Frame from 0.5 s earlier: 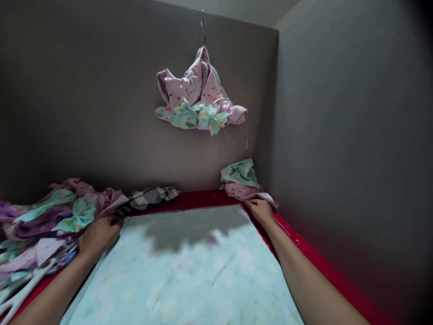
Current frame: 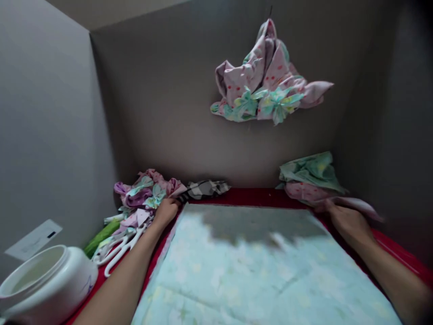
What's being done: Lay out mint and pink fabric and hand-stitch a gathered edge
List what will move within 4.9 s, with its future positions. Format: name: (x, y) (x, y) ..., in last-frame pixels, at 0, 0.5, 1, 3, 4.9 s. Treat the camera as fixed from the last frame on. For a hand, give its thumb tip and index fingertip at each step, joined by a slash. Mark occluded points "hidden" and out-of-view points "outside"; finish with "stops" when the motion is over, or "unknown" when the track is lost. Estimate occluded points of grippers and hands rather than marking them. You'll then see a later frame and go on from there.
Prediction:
layered mint floral and pink fabric: (254, 275) (240, 268) (241, 272) (242, 258) (255, 262)

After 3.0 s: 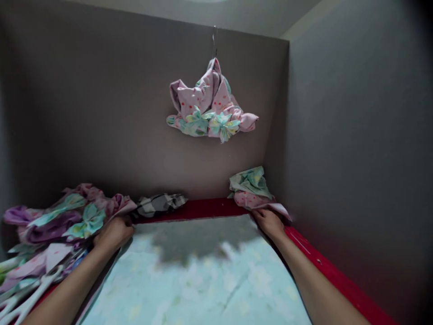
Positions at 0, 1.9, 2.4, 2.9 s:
layered mint floral and pink fabric: (195, 280) (205, 282) (204, 282) (198, 272)
right hand: (251, 212)/(254, 213) (252, 211)/(253, 212) (254, 207)/(253, 204) (246, 217)/(251, 214)

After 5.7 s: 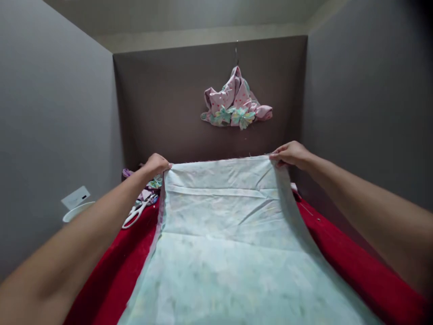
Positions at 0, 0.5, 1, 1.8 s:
layered mint floral and pink fabric: hidden (237, 220) (240, 251) (236, 242)

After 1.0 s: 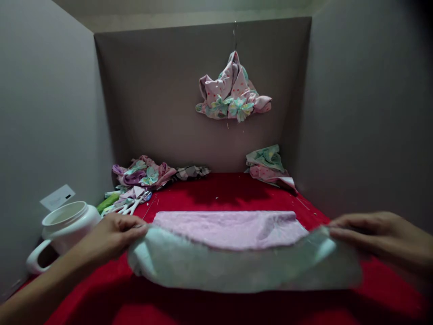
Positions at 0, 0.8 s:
layered mint floral and pink fabric: (237, 252) (233, 239)
left hand: (152, 227)/(150, 238) (170, 210)/(169, 216)
right hand: (316, 223)/(318, 231) (274, 207)/(278, 213)

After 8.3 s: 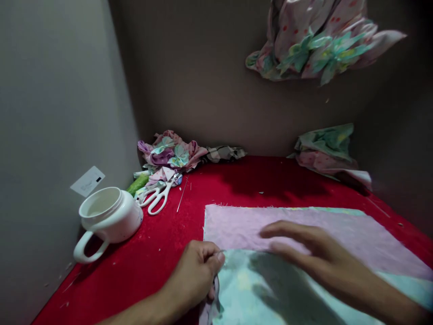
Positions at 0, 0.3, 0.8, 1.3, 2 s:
layered mint floral and pink fabric: (308, 266) (290, 245) (284, 238) (282, 235) (279, 254)
left hand: (228, 252)/(222, 272) (226, 243)/(222, 263) (228, 266)/(221, 267) (223, 263)/(214, 272) (226, 267)/(216, 275)
right hand: (258, 246)/(249, 236) (221, 259)/(224, 262) (221, 250)/(227, 258) (221, 247)/(225, 252) (222, 243)/(231, 246)

